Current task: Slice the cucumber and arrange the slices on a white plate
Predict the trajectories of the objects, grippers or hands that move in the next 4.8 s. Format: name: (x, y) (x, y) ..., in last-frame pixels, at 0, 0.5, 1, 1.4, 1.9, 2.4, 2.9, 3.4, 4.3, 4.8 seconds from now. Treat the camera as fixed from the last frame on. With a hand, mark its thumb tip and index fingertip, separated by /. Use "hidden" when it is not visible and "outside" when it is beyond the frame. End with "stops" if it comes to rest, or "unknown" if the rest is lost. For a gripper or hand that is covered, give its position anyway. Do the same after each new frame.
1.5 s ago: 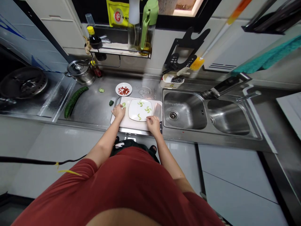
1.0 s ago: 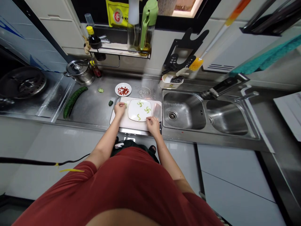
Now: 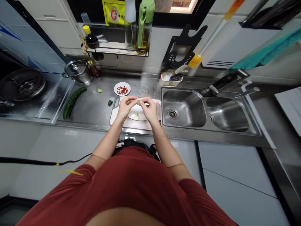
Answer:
thin cucumber slice: (138, 102) (139, 103) (138, 101) (138, 100) (140, 102) (139, 109) (138, 115) stops
left hand: (138, 100)/(136, 99) (138, 100)/(139, 98) (139, 103)/(138, 95) (141, 103)/(138, 96) (140, 103)/(138, 100) (138, 109)/(137, 108) (136, 115)/(136, 115) (135, 115)/(136, 115) (136, 118)/(139, 117) (136, 118)/(139, 118)
right hand: (140, 100)/(140, 103) (141, 101)/(141, 104) (141, 102)/(142, 105) (141, 103)/(142, 105) (141, 103)/(142, 104) (142, 108)/(142, 108) (140, 114)/(139, 115) (141, 114)/(140, 115) stops

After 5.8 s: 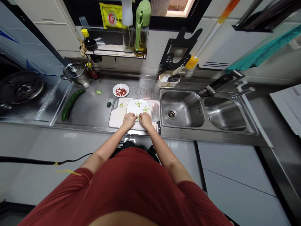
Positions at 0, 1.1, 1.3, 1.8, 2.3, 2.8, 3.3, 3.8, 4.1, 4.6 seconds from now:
thin cucumber slice: (121, 105) (121, 105) (121, 105) (131, 104) (133, 105) (133, 104) (133, 103) (132, 105) (132, 108) (131, 108)
left hand: (135, 118)/(137, 118) (121, 107)/(120, 105) (121, 107)/(121, 105) (130, 104)/(129, 101) (132, 101)/(131, 101) (133, 102)/(133, 100) (133, 103)/(132, 98) (132, 105)/(132, 101) (131, 107)/(132, 104) (129, 107)/(132, 106)
right hand: (140, 116)/(140, 117) (145, 118)/(143, 118) (146, 119)/(144, 118) (140, 107)/(138, 106) (135, 103)/(135, 104) (135, 103)/(134, 104) (135, 104)/(134, 105) (134, 105)/(134, 107) (133, 109)/(132, 110) (132, 108)/(132, 109)

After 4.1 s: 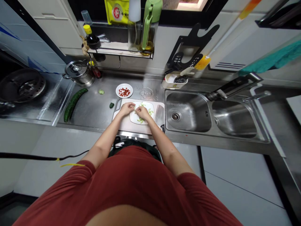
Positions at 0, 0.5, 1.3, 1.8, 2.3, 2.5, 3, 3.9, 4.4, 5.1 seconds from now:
left hand: (134, 109)/(135, 106) (132, 109)/(135, 107) (133, 109)/(134, 108) (133, 110)/(134, 108) (133, 110)/(134, 108) (133, 110)/(134, 108) (133, 109)/(134, 108) (125, 108)/(123, 106) (125, 107)/(123, 106) (128, 104)/(125, 103)
right hand: (137, 111)/(136, 112) (136, 110)/(135, 111) (135, 111)/(134, 110) (135, 112)/(134, 111) (135, 112)/(134, 111) (135, 112)/(134, 111) (135, 111)/(134, 111) (144, 118)/(143, 117) (149, 120)/(147, 119) (148, 119)/(146, 118)

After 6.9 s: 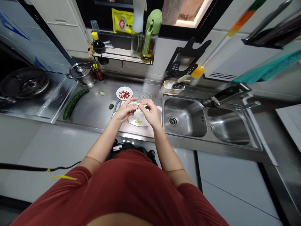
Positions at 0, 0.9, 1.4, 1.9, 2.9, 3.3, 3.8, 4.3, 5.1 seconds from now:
thin cucumber slice: (139, 106) (137, 104) (134, 108) (132, 111) stops
left hand: (138, 107)/(138, 100) (139, 107)/(136, 100) (134, 109)/(133, 106) (131, 111)/(131, 110) stops
right hand: (139, 104)/(140, 107) (138, 105)/(139, 108) (134, 108)/(137, 110) (134, 110)/(135, 112) (135, 111)/(135, 112) stops

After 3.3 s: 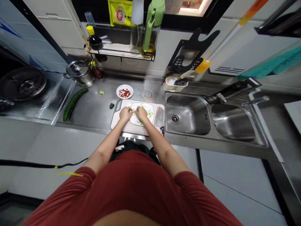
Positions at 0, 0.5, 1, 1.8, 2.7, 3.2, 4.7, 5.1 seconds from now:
small red chili piece: hidden hidden hidden hidden hidden hidden (137, 93) (143, 99)
left hand: (132, 112)/(132, 111) (133, 112)/(132, 110) (133, 112)/(131, 110) (133, 111)/(131, 110) (125, 104)/(125, 102) (117, 96)/(118, 94) (137, 97)/(137, 94) (143, 100)/(142, 96)
right hand: (136, 111)/(136, 111) (136, 111)/(136, 111) (136, 111)/(136, 111) (137, 111)/(136, 111) (150, 117)/(150, 117) (154, 120)/(153, 119) (150, 107)/(149, 108) (145, 101)/(144, 101)

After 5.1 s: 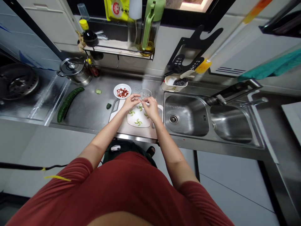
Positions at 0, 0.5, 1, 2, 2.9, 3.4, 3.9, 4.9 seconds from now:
small red chili piece: (141, 100) (139, 102) (141, 106) stops
left hand: (141, 101)/(140, 97) (138, 104)/(139, 100) (138, 106)/(139, 104) (140, 107)/(139, 105) (137, 106)/(138, 104) (128, 99)/(129, 98) (117, 93)/(118, 93) (119, 91)/(120, 90)
right hand: (143, 101)/(142, 102) (144, 104)/(143, 105) (142, 106)/(142, 108) (142, 107)/(142, 108) (143, 109)/(142, 109) (143, 112)/(143, 114) (148, 117)/(147, 119) (148, 117)/(148, 119)

